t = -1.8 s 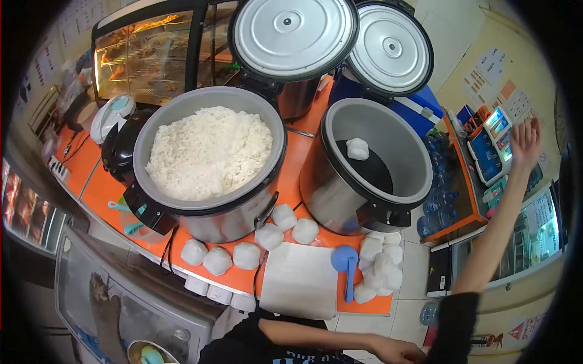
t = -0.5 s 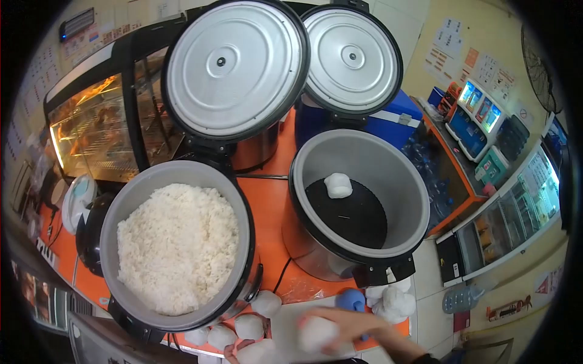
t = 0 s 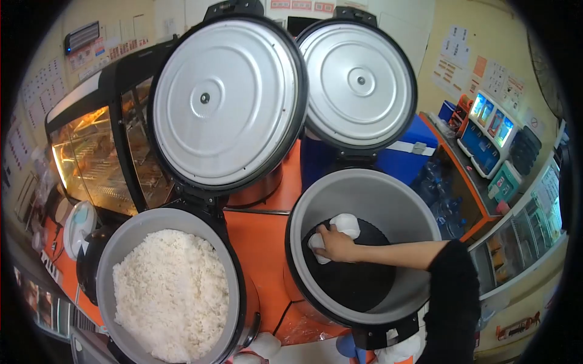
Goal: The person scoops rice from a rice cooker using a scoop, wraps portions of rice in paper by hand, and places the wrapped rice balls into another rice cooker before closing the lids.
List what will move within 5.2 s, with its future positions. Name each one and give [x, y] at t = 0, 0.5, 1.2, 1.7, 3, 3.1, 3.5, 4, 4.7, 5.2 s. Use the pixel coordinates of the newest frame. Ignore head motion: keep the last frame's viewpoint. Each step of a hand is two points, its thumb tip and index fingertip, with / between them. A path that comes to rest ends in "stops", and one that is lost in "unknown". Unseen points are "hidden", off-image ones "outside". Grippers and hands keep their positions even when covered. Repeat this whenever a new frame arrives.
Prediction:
paper-wrapped rice ball: [320, 248] [324, 235] stops
paper-wrapped rice ball: outside [294, 319] [320, 260] [315, 258] stops
paper-wrapped rice ball: [265, 345] [265, 345] [265, 345] [265, 345] [323, 290] [316, 288] [325, 284] stops
paper-wrapped rice ball: [247, 359] [247, 359] [247, 359] [249, 363] outside outside [387, 254] [351, 289] [348, 296] [348, 296]
paper-wrapped rice ball: outside outside outside outside outside outside outside outside outside [393, 261]
left hand: outside/[220, 348] [312, 335]/[231, 312] outside outside/[237, 363] outside outside/[252, 361] [395, 318]/[332, 269] outside outside outside
right hand: [317, 254]/[321, 231] [364, 301]/[329, 244] [318, 267]/[326, 257] outside/[288, 352] [335, 286]/[333, 276] [329, 286]/[324, 276] [405, 278]/[377, 229] [359, 296]/[351, 283] outside [397, 276]/[381, 254]

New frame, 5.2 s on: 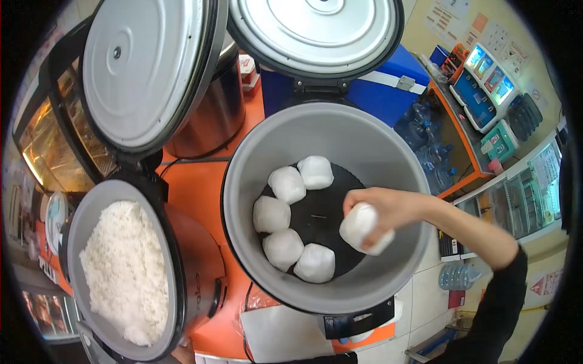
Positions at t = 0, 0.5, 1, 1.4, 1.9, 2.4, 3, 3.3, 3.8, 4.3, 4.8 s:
blue rice scoop: [343, 340] [343, 340] [343, 340] [343, 340] [343, 340] outside [113, 239] [116, 325] [109, 317] [289, 363] [288, 327]
paper-wrapped rice ball: [366, 228] [346, 257] stops
paper-wrapped rice ball: hidden [235, 356] [384, 229] [359, 213] [358, 239] stops
left hand: [194, 347]/[177, 336] [268, 363]/[258, 337] [332, 340]/outside [263, 347]/[234, 340] [293, 347]/[291, 327] [291, 334]/[289, 316] [124, 362]/[130, 363] [123, 358]/[128, 363] [120, 357]/[123, 359] outside/[210, 363] [278, 344]/[266, 314]
right hand: [370, 250]/[351, 216] [341, 249]/[337, 241] [378, 243]/[359, 195] [360, 208]/[346, 209] outside/[343, 356] outside [114, 237]/[111, 222] [115, 325]/[105, 305] [105, 317]/[117, 309] outside/[311, 362] [288, 336]/[293, 325]

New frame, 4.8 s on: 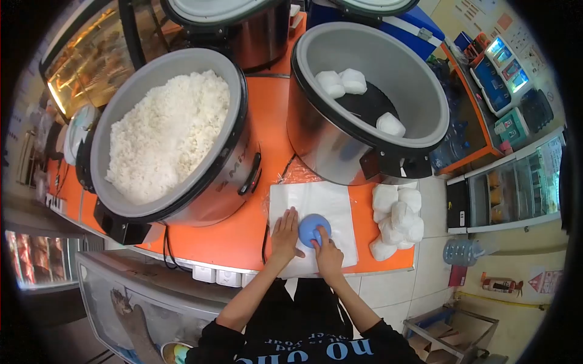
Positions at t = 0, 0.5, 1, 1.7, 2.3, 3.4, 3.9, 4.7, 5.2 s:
blue rice scoop: [314, 231] [221, 238] [229, 260] stops
white paper rice wrapper: [312, 227] [312, 227] [312, 234] [314, 240] [314, 240] [316, 238] [319, 243] stops
left hand: [300, 255]/[294, 213] [303, 279]/[301, 268] [290, 274]/[292, 273] [323, 285]/[323, 274] [319, 280]/[316, 276] [295, 254]/[285, 245] [322, 255]/[299, 246] [298, 254]/[298, 242] [298, 248]/[300, 241]
right hand: [314, 242]/[320, 228] [250, 256]/[236, 248] [345, 279]/[340, 270] [342, 279]/[342, 277] [341, 281]/[345, 278] [341, 238]/[341, 228] [337, 250]/[330, 243] [342, 254]/[340, 246] [331, 249]/[332, 238]

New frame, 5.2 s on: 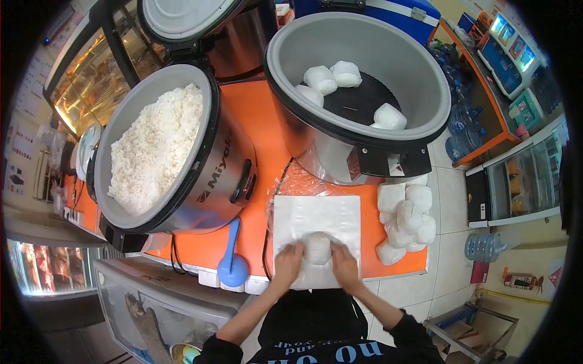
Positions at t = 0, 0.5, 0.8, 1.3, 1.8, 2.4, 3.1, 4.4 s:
blue rice scoop: [232, 268] [232, 268] [232, 268] [232, 268] [232, 268] [242, 274] [153, 117] [147, 165]
white paper rice wrapper: [317, 248] [328, 281] [307, 256] [373, 60] [384, 96] hidden hidden hidden
left hand: [299, 254]/[300, 246] [317, 281]/[319, 269] [293, 263]/[291, 250] [291, 163]/[260, 136] [259, 242]/[223, 229] [128, 309]/[122, 315] [121, 243]/[117, 247] [120, 247]/[117, 251]
right hand: [333, 254]/[333, 243] [328, 260]/[314, 261] [326, 241]/[319, 235] [385, 69]/[362, 46] [383, 100]/[379, 101] [236, 260]/[224, 253] [154, 103]/[154, 98] [160, 169]/[165, 193]

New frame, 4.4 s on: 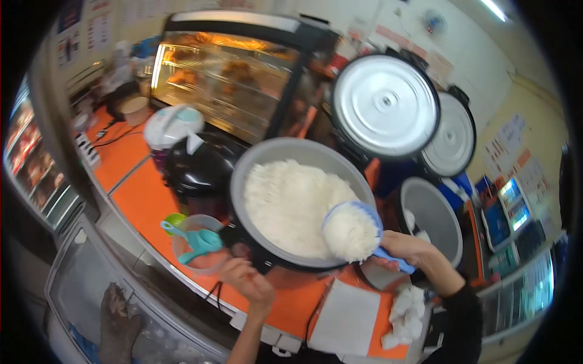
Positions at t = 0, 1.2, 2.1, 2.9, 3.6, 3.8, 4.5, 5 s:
blue rice scoop: [354, 232] [278, 304] stops
white paper rice wrapper: [345, 318] [345, 318] [343, 323] [343, 322] [344, 320] [346, 321] [341, 323] [343, 306]
left hand: [258, 271]/[254, 274] [324, 351]/[331, 343] [351, 352]/[350, 349] [354, 355]/[352, 349] [330, 326]/[326, 320] [336, 319]/[334, 312] [329, 324]/[331, 321] [346, 312]/[342, 302]
right hand: [370, 242]/[365, 257] [291, 313]/[287, 300] [369, 348]/[369, 346] [369, 352]/[369, 351] [371, 335]/[372, 328] [370, 334]/[371, 328] [369, 324]/[368, 323] [363, 308]/[363, 298]

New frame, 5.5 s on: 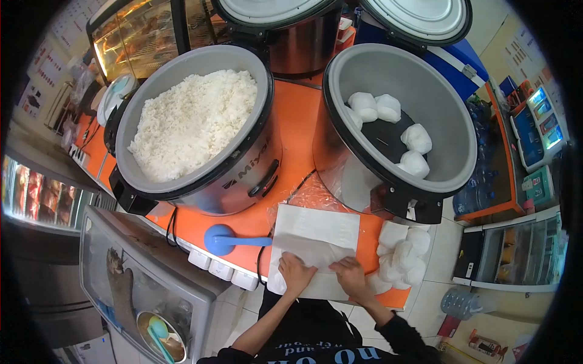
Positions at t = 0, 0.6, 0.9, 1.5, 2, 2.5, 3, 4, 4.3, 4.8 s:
blue rice scoop: [222, 240] [222, 240] [222, 240] [222, 240] [222, 240] [221, 240] [171, 88] [144, 155] [154, 151] [331, 258]
white paper rice wrapper: [314, 254] [309, 255] [310, 253] [310, 253] [297, 271] [199, 258] [222, 231] [217, 233] stops
left hand: [318, 265]/[298, 254] [296, 267]/[298, 259] [301, 239]/[310, 228] [302, 252]/[305, 237] [284, 280]/[281, 269] [167, 253]/[178, 251] [195, 225]/[185, 224] [133, 199]/[134, 201] [132, 197]/[129, 197] [275, 271]/[272, 240]
right hand: [337, 269]/[333, 267] [335, 269]/[334, 259] [326, 252]/[327, 239] [317, 257]/[329, 248] [307, 258]/[291, 261] [234, 246]/[224, 225] [185, 77]/[179, 63] [142, 144]/[158, 140] [154, 137]/[171, 147] [331, 278]/[351, 267]

